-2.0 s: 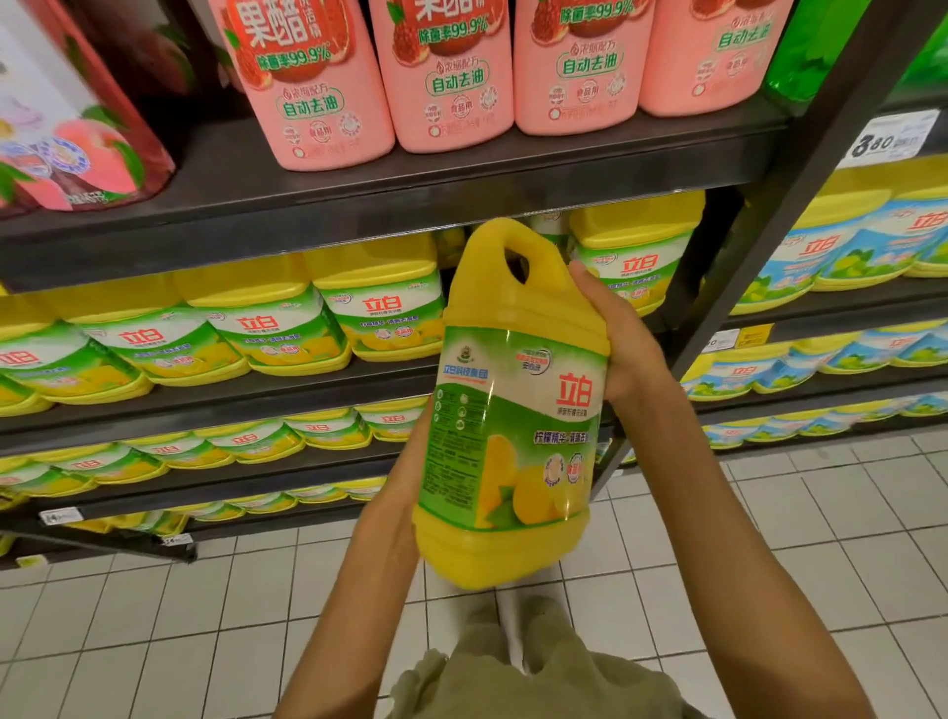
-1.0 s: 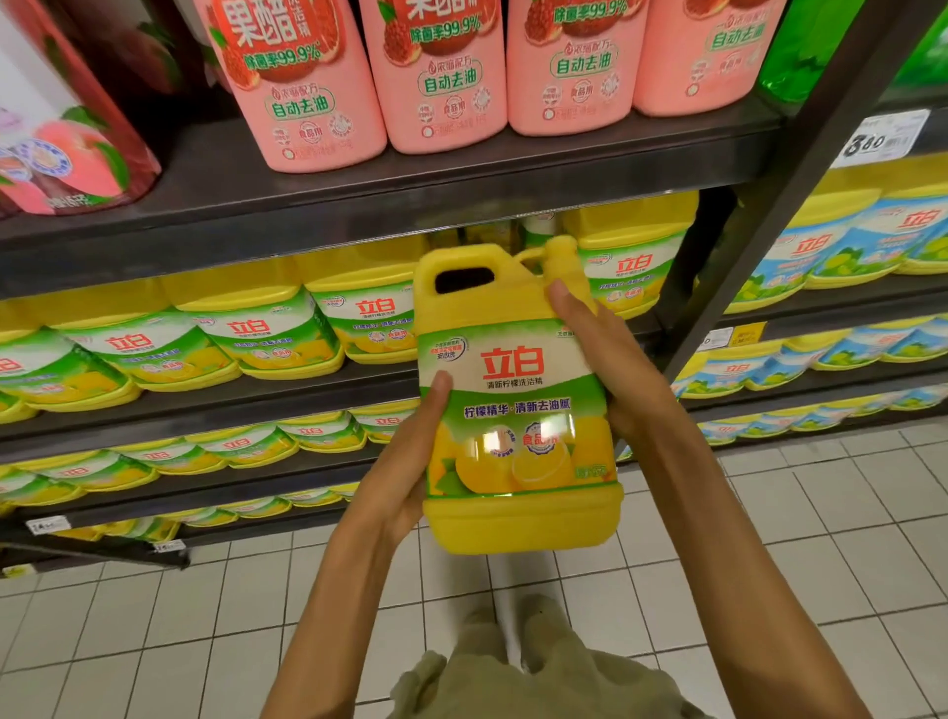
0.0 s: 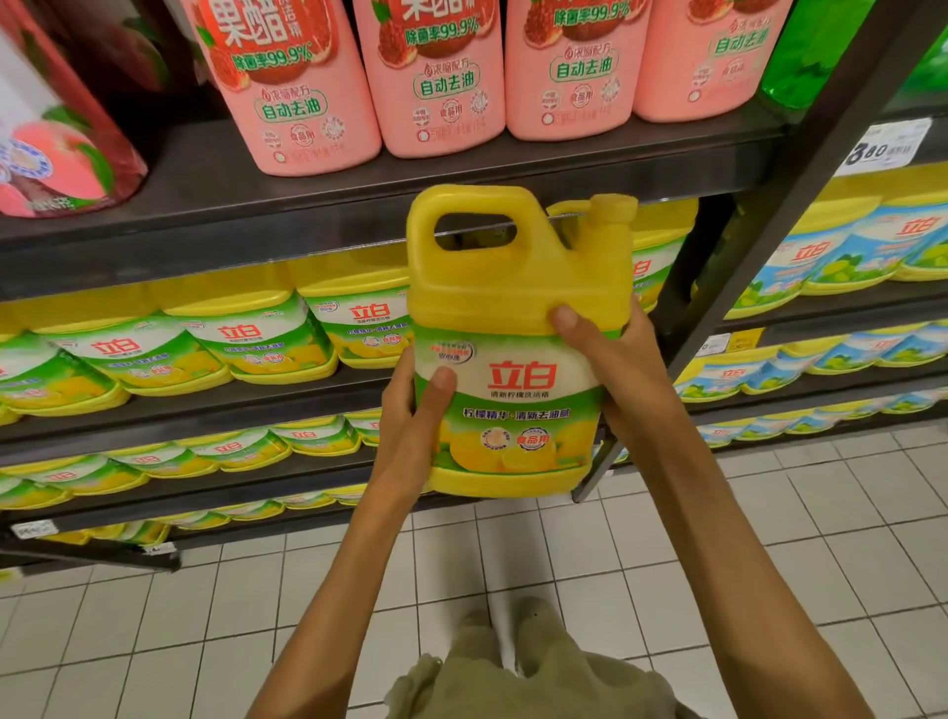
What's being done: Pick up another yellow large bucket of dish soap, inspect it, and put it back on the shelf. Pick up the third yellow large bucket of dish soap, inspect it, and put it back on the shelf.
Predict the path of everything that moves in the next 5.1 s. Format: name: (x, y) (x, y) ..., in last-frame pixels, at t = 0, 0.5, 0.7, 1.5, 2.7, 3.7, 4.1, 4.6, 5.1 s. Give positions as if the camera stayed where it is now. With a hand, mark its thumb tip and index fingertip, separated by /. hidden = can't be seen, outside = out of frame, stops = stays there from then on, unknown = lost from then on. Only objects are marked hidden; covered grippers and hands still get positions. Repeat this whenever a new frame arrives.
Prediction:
large yellow dish soap jug: (518, 344) (512, 408) (509, 419) (508, 337) (500, 288) (500, 281) (477, 278) stops
left hand: (456, 366)/(455, 341) (456, 380)/(491, 384) (468, 388)/(487, 407) (477, 342)/(463, 325) (480, 321)/(458, 310) (448, 340)/(444, 323) (377, 351)/(340, 336) (355, 351)/(342, 317) (346, 344)/(332, 310)
right hand: (543, 310)/(570, 266) (540, 345)/(522, 344) (536, 354)/(512, 363) (529, 316)/(527, 299) (516, 296)/(549, 259) (518, 309)/(562, 260) (382, 280)/(417, 275) (373, 291)/(416, 274) (373, 274)/(405, 277)

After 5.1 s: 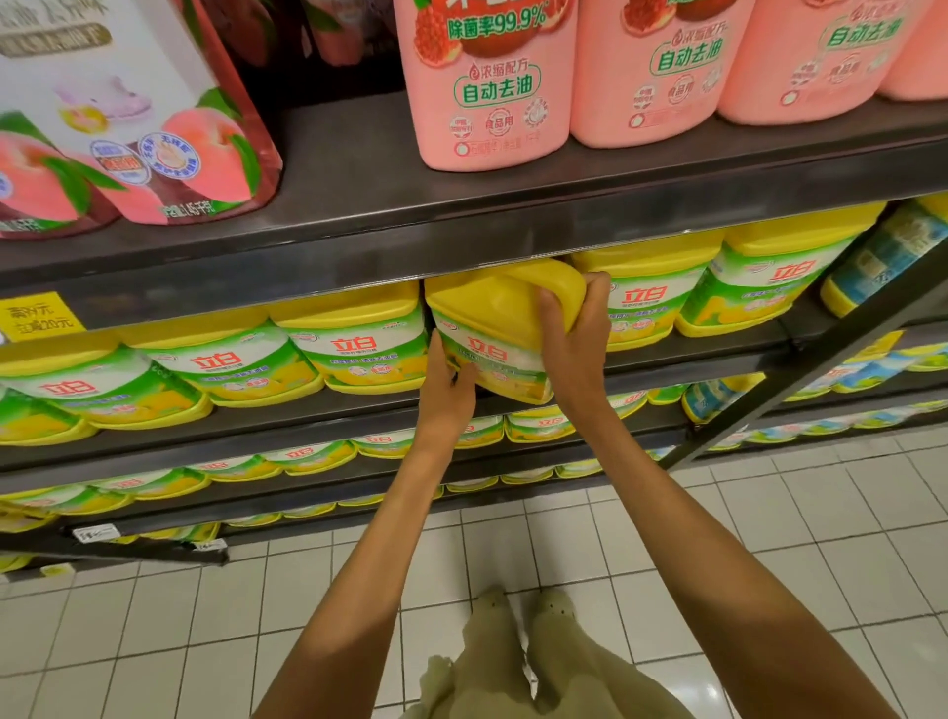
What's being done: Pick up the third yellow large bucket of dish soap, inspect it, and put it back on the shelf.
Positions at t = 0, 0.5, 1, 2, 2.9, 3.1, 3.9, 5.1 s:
large yellow dish soap jug: (501, 329) (547, 428) (558, 449) (556, 477) (573, 436) (581, 441) (572, 442) (603, 431)
left hand: (472, 356)/(449, 317) (500, 385)/(503, 383) (473, 382)/(515, 395) (493, 447)/(521, 460) (487, 417)/(530, 412) (520, 424)/(589, 444) (551, 436)/(537, 407) (566, 455)/(534, 418)
right hand: (538, 284)/(561, 285) (598, 326)/(591, 327) (589, 363)/(565, 354) (587, 394)/(557, 404) (671, 361)/(609, 352) (649, 309)/(587, 318) (616, 296)/(612, 307) (647, 412)/(641, 331)

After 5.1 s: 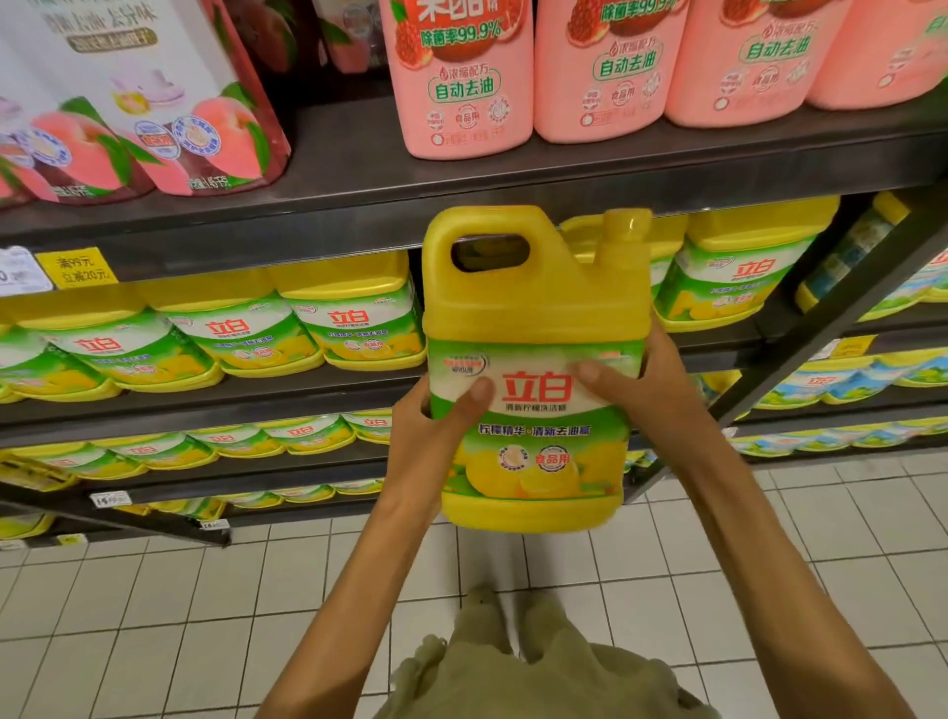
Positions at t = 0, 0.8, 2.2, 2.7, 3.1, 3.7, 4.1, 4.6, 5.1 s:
large yellow dish soap jug: (533, 371) (536, 417) (500, 428) (513, 439) (526, 450) (521, 432) (527, 390) (541, 367) (538, 411)
left hand: (500, 387)/(490, 372) (464, 404)/(489, 439) (454, 437)/(493, 484) (452, 376)/(513, 386) (457, 397)/(503, 403) (495, 420)/(480, 404) (491, 455)/(462, 388) (495, 462)/(457, 360) (484, 410)/(497, 395)
right hand: (566, 351)/(583, 298) (555, 358)/(558, 341) (561, 303)/(527, 311) (550, 342)/(528, 352) (553, 359)/(532, 375) (551, 365)/(579, 301) (557, 419)/(561, 319) (578, 414)/(590, 275) (576, 352)/(577, 290)

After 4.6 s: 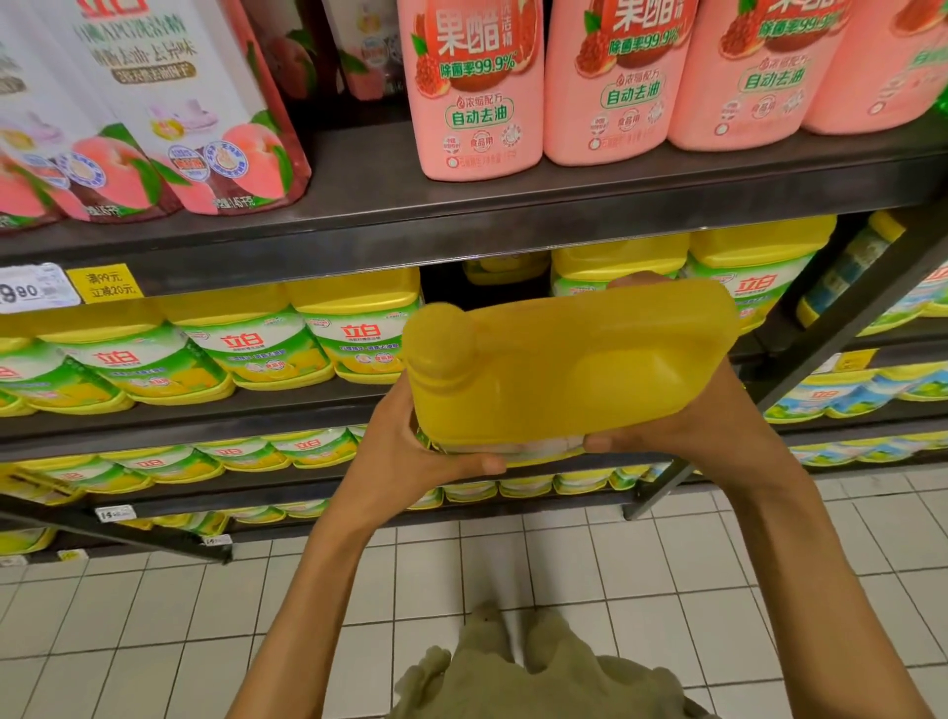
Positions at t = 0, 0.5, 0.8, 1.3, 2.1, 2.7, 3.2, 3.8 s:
large yellow dish soap jug: (555, 378) (551, 422) (551, 424) (533, 408) (540, 378) (506, 317) (493, 312) (494, 312)
left hand: (510, 471)/(471, 371) (497, 421)/(508, 407) (485, 401)/(531, 403) (468, 393)/(515, 398) (521, 435)/(482, 360) (489, 364)/(457, 316) (482, 347)/(459, 324) (484, 353)/(446, 335)
right hand: (595, 422)/(603, 290) (586, 364)/(586, 305) (549, 336)/(566, 293) (530, 351)/(557, 291) (567, 411)/(568, 345) (531, 349)/(542, 290) (515, 335)/(552, 279) (527, 344)/(561, 276)

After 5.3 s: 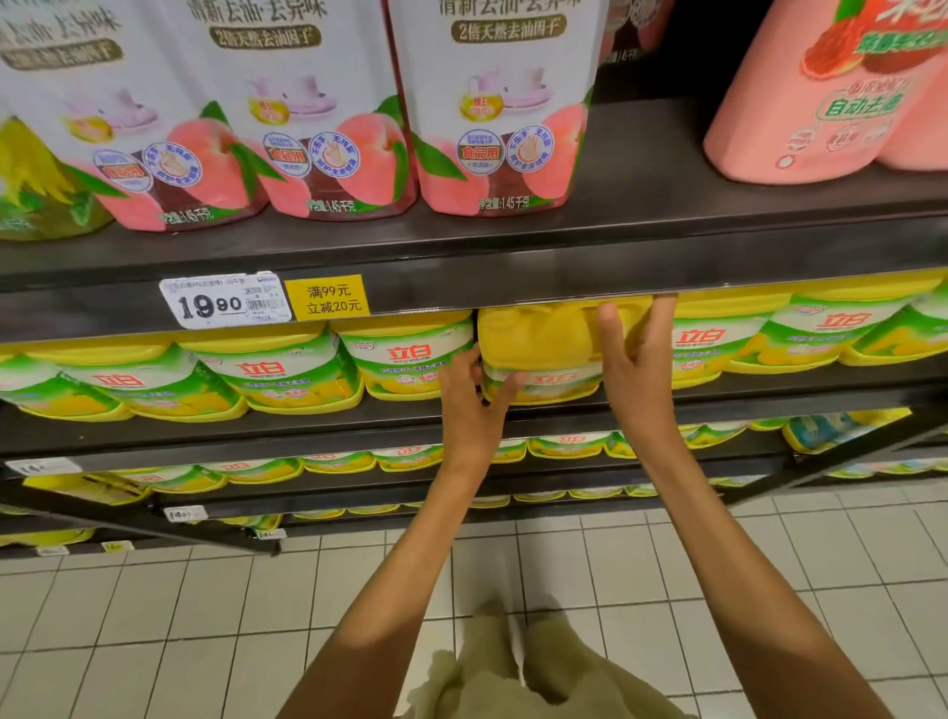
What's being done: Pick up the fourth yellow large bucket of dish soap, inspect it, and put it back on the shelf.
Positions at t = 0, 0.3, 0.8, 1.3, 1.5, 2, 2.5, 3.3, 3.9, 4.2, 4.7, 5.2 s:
large yellow dish soap jug: (551, 350) (557, 360) (580, 458) (596, 493) (592, 494) (580, 490) (613, 497) (599, 523) (606, 520) (602, 496) (636, 450) (677, 420)
left hand: (521, 370)/(491, 352) (513, 393)/(491, 368) (539, 435)/(535, 428) (505, 426)/(548, 445) (540, 457)/(561, 463) (528, 450)/(539, 468) (663, 508)/(582, 427) (581, 496)/(569, 481) (545, 470)/(569, 471) (572, 528)/(559, 463) (601, 555)/(574, 455) (632, 542)/(569, 407)
right hand: (599, 303)/(616, 293) (614, 321)/(618, 306) (643, 343)/(625, 358) (643, 414)/(598, 408) (636, 407)/(599, 411) (634, 416)/(583, 425) (631, 448)/(558, 453) (626, 443)/(586, 460) (651, 448)/(610, 448) (662, 466)/(600, 425) (708, 529)/(692, 411) (780, 532)/(677, 374)

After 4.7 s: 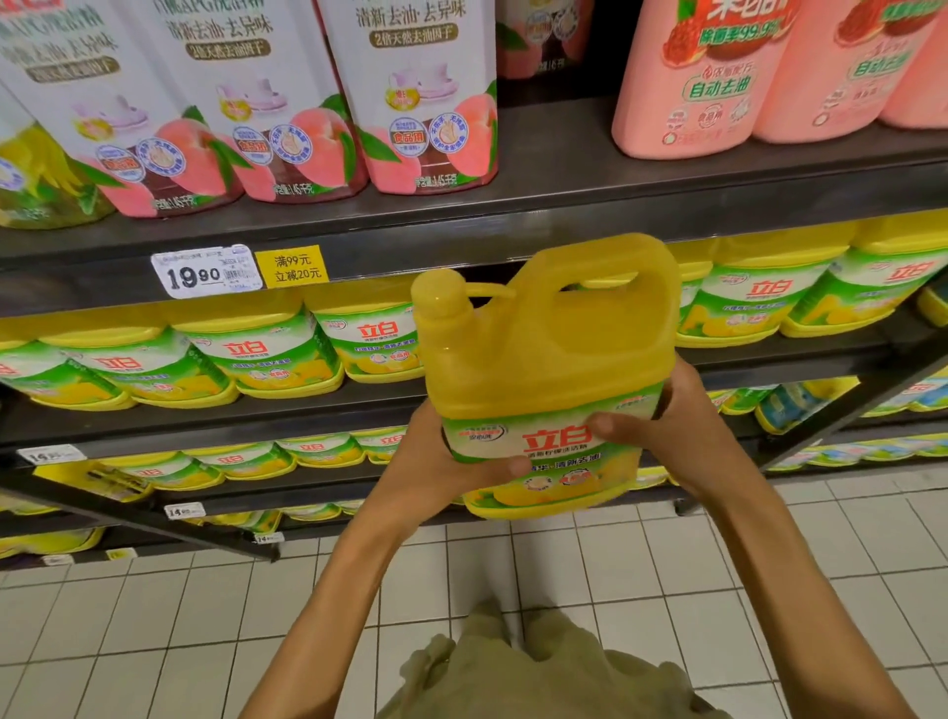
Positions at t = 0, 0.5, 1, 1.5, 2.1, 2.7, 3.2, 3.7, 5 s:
large yellow dish soap jug: (548, 378) (561, 335) (535, 355) (536, 398) (524, 357) (551, 409) (549, 457) (539, 403) (554, 358)
left hand: (526, 474)/(509, 397) (522, 429)/(491, 345) (458, 344)/(507, 344) unknown
right hand: (590, 423)/(592, 342) (614, 394)/(574, 308) (598, 306)/(579, 301) (577, 243)/(559, 265) (593, 178)/(573, 206) (623, 236)/(574, 265) (602, 300)/(559, 324) (636, 253)/(582, 249) (675, 266)/(634, 218)

